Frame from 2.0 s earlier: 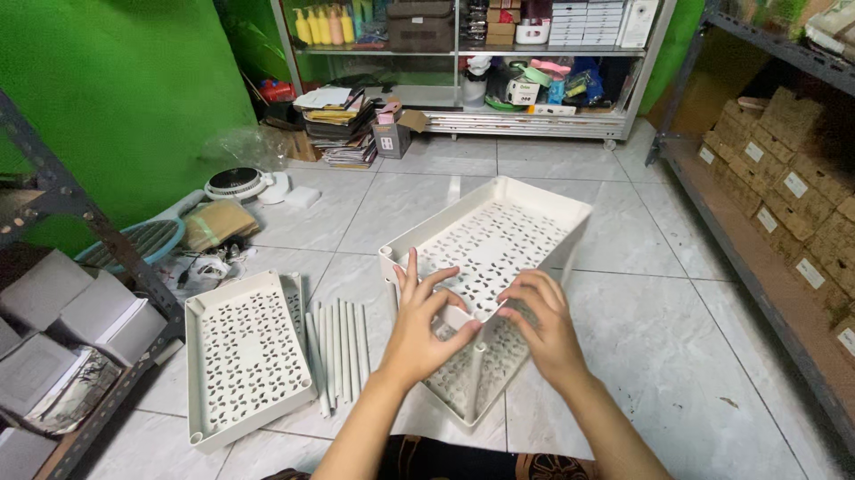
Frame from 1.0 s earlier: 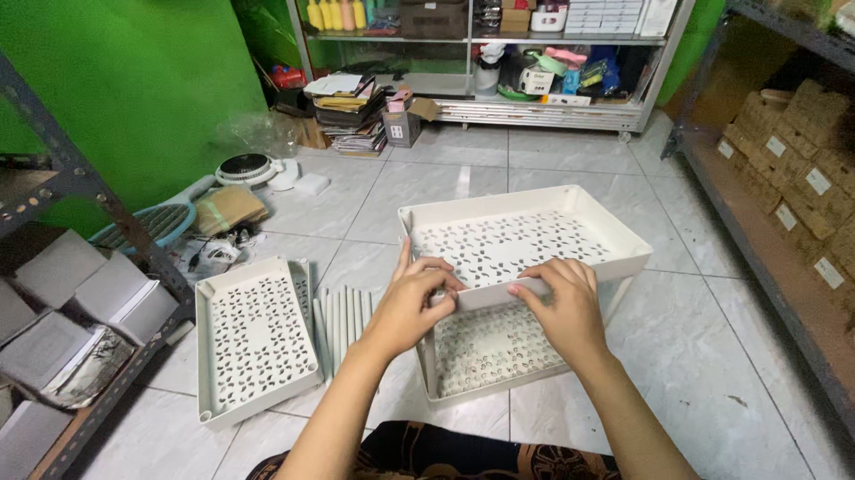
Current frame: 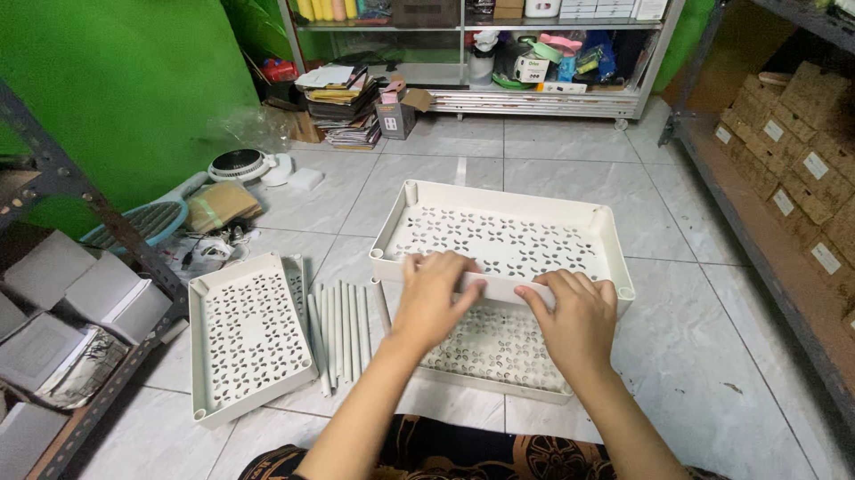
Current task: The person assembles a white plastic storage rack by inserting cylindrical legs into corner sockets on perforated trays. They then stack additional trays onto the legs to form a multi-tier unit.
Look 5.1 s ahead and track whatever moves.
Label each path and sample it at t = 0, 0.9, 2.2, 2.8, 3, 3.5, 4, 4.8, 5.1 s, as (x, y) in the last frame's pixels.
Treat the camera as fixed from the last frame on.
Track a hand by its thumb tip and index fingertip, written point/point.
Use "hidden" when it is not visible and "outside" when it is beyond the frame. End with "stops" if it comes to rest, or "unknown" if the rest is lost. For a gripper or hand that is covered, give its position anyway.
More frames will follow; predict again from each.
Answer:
white perforated plastic tray: (500, 244) (491, 241) (474, 237) (475, 239) (475, 237) (476, 235) (467, 237) (468, 231) (484, 229)
white perforated tray with legs: (489, 341) (481, 343) (464, 333) (465, 335) (463, 336) (466, 334) (455, 337) (450, 334) (472, 335)
white cylindrical plastic leg: hidden hidden (539, 362) (545, 365) (547, 366) (557, 355) (515, 367) (480, 381) (456, 368)
white cylindrical plastic leg: hidden hidden hidden hidden hidden hidden hidden (542, 337) (546, 354)
left hand: (480, 284)/(470, 274) (517, 291)/(518, 288) (528, 284)/(525, 283) (539, 300)/(535, 283) (538, 297)/(535, 282) (536, 296)/(531, 276) (498, 297)/(484, 275) (512, 309)/(488, 299) (482, 299)/(462, 296)
right hand: (518, 291)/(538, 290) (530, 302)/(557, 299) (569, 308)/(546, 317) (582, 311)/(560, 324) (583, 309)/(562, 332) (585, 308)/(590, 253) (539, 314)/(551, 275) (540, 306)/(549, 273) (527, 310)/(543, 285)

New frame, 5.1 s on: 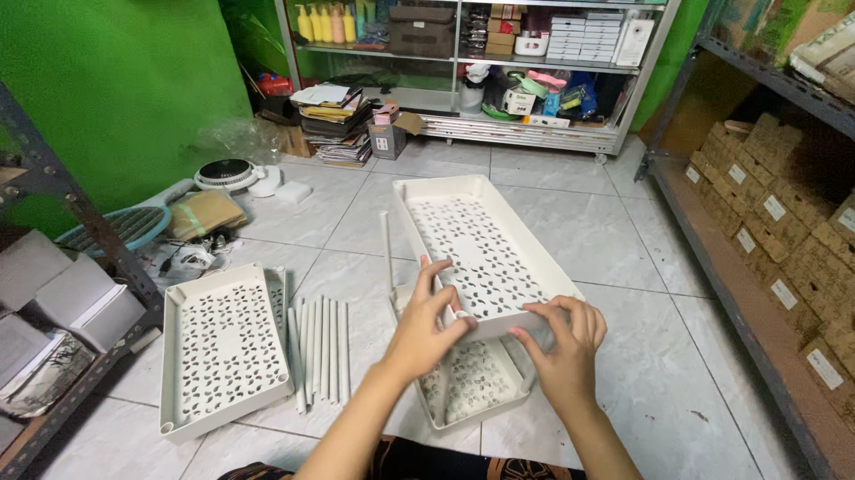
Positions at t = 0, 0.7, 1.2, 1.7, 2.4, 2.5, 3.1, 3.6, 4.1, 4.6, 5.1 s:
white perforated plastic tray: (474, 253) (475, 253) (470, 255) (468, 256) (472, 257) (473, 258) (475, 262) (472, 261) (453, 224) (314, 244) (201, 313)
white cylindrical plastic leg: (442, 388) (410, 374) (388, 364) (382, 330) (391, 335) (392, 337) hidden hidden hidden (387, 368) (387, 368)
white cylindrical plastic leg: (530, 375) (531, 373) (492, 382) (491, 385) (495, 392) (495, 393) (502, 400) (512, 382) stops
left hand: (470, 321)/(451, 317) (486, 324)/(484, 319) (433, 304)/(427, 310) (481, 332)/(462, 321) (490, 335)/(465, 322) (492, 335)/(467, 324) (489, 346)/(470, 323) (483, 342)/(472, 325) (456, 318)/(440, 295) (304, 336)/(290, 322) (192, 394)/(181, 384)
right hand: (512, 334)/(528, 310) (526, 329)/(543, 320) (495, 345)/(501, 320) (503, 344)/(485, 338) (515, 348)/(501, 348) (518, 348)/(504, 348) (524, 345)/(511, 355) (544, 319)/(531, 311) (520, 288)/(521, 260) (379, 289)/(377, 244) (252, 346)/(221, 323)

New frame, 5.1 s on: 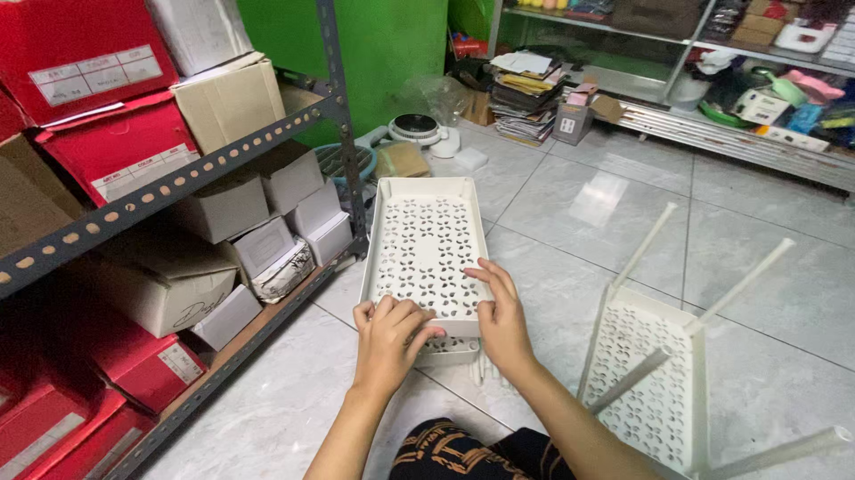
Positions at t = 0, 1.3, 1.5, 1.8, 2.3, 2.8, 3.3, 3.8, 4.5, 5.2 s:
white perforated plastic tray: (426, 253) (415, 277) stops
white perforated tray with legs: (647, 380) (647, 380) (647, 380) (647, 380) (652, 365) (670, 370) (723, 384) (733, 393) (739, 393) (740, 392)
white cylindrical plastic leg: (625, 383) (625, 383) (625, 383) (625, 383) (603, 367) (646, 328) (707, 299) (727, 297) (748, 296) (728, 301)
white cylindrical plastic leg: (775, 456) (775, 456) (775, 456) (775, 456) (775, 456) (835, 399) outside outside outside outside
left hand: (441, 331)/(432, 318) (475, 327)/(469, 310) (535, 330)/(532, 311) (625, 368)/(621, 346) (602, 404)/(600, 389) (629, 384)/(632, 370) (697, 309)/(697, 339) (707, 308)/(710, 343) (720, 319)/(706, 356) (726, 339)/(705, 334)
right hand: (489, 304)/(468, 273) (493, 310)/(508, 264) (561, 317)/(580, 266) (714, 357)/(739, 311) (645, 409)/(646, 376) (636, 421)/(640, 414) (687, 408)/(699, 408) (703, 412)/(714, 417) (714, 410)/(723, 416) (713, 412)/(724, 417)

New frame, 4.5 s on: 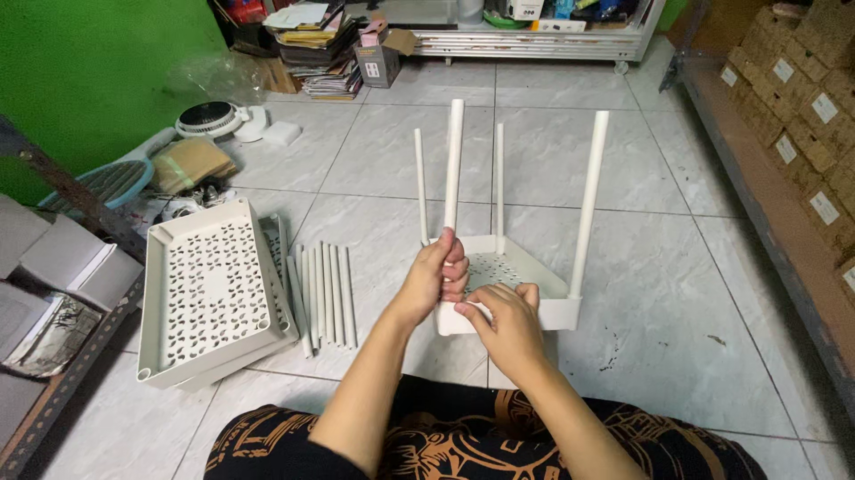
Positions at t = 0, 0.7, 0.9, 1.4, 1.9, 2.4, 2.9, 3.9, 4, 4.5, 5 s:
white cylindrical plastic leg: (452, 197) (438, 209) (438, 210) (440, 216) (440, 222) (442, 219) (431, 223) (432, 226) (429, 229) (437, 221) (435, 218)
white cylindrical plastic leg: (588, 204) (579, 202) (580, 203) (580, 217) (581, 216) (583, 216) (574, 220) (573, 224) (569, 222) (578, 216) (574, 213)
left hand: (445, 226)/(445, 263) (449, 242)/(442, 243) (446, 242)/(444, 241) (436, 223)/(452, 260) (439, 236)/(454, 256) (448, 254)/(462, 249) (442, 237)/(442, 251) (442, 247)/(445, 259) (437, 240)/(447, 266) (455, 262)/(459, 263) (444, 254)/(440, 275)
right hand: (456, 309)/(471, 309) (455, 311)/(471, 310) (458, 314)/(471, 313) (454, 322)/(466, 322) (456, 324)/(469, 321) (455, 319)/(469, 319) (459, 326)/(462, 322) (456, 329)/(463, 326) stops

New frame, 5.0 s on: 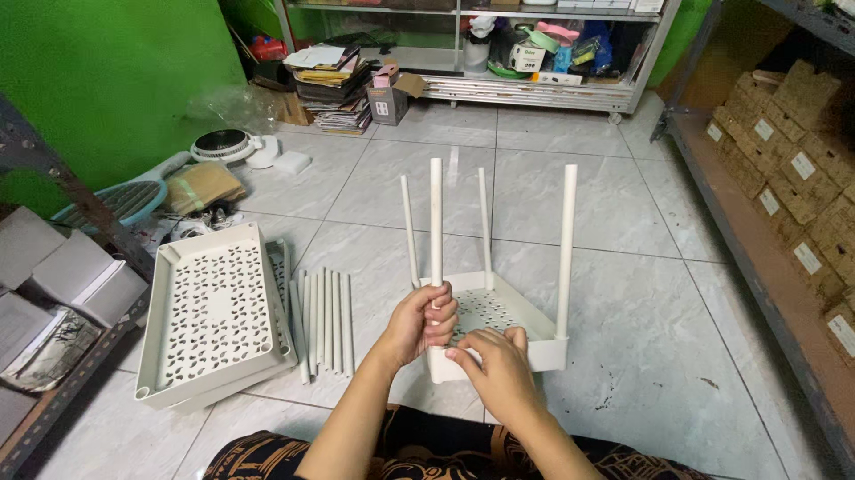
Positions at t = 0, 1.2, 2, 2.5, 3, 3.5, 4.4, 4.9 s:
white perforated tray with legs: (484, 321) (483, 317) (452, 314) (452, 313) (452, 313) (452, 313) (454, 309) (447, 305)
white cylindrical plastic leg: (437, 249) (399, 279) (343, 308) (328, 309) (338, 315) (338, 330) stops
white cylindrical plastic leg: (566, 251) (568, 259) (535, 343) (535, 340) (535, 340) (535, 340) (525, 270) (505, 266)
left hand: (444, 284)/(440, 304) (401, 299)/(407, 290) (347, 325)/(345, 318) (341, 350)/(320, 321) (343, 351)/(332, 324) (436, 380)/(441, 358) (416, 355)/(427, 340) (433, 356)/(425, 345)
right hand: (448, 354)/(463, 355) (448, 355)/(463, 355) (413, 360)/(418, 357) (356, 353)/(358, 321) (361, 359)/(365, 325) (456, 366)/(458, 328) (511, 304)/(524, 294) (496, 290)/(488, 285)

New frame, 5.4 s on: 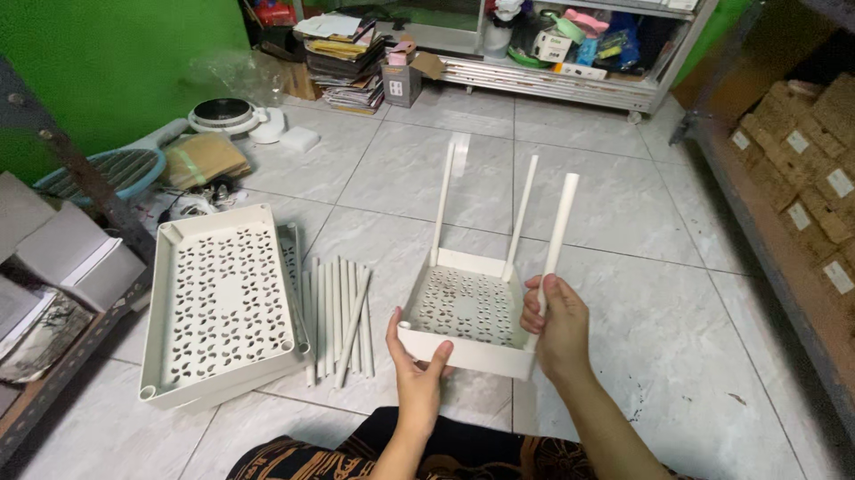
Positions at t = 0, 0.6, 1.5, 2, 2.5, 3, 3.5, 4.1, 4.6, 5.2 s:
white cylindrical plastic leg: (554, 256) (553, 277) (564, 271) (550, 263) (539, 246) (542, 238) (541, 237) (540, 222) (546, 223) (542, 231)
left hand: (448, 344)/(399, 312) (447, 350)/(400, 315) (451, 352)/(432, 339) (439, 351)/(424, 342) (439, 340)/(423, 333) (441, 329)/(423, 319) (439, 340)/(423, 333) (435, 318)/(417, 314) (437, 314)/(419, 307) (433, 326)/(417, 321)
right hand: (553, 276)/(530, 286) (534, 298)/(528, 292) (556, 292)/(542, 289) (553, 282)/(527, 287) (549, 277)/(525, 288) (534, 275)/(537, 266) (555, 271)/(536, 283) (534, 279)/(537, 274) (552, 276)/(541, 278) (537, 300)/(518, 286)

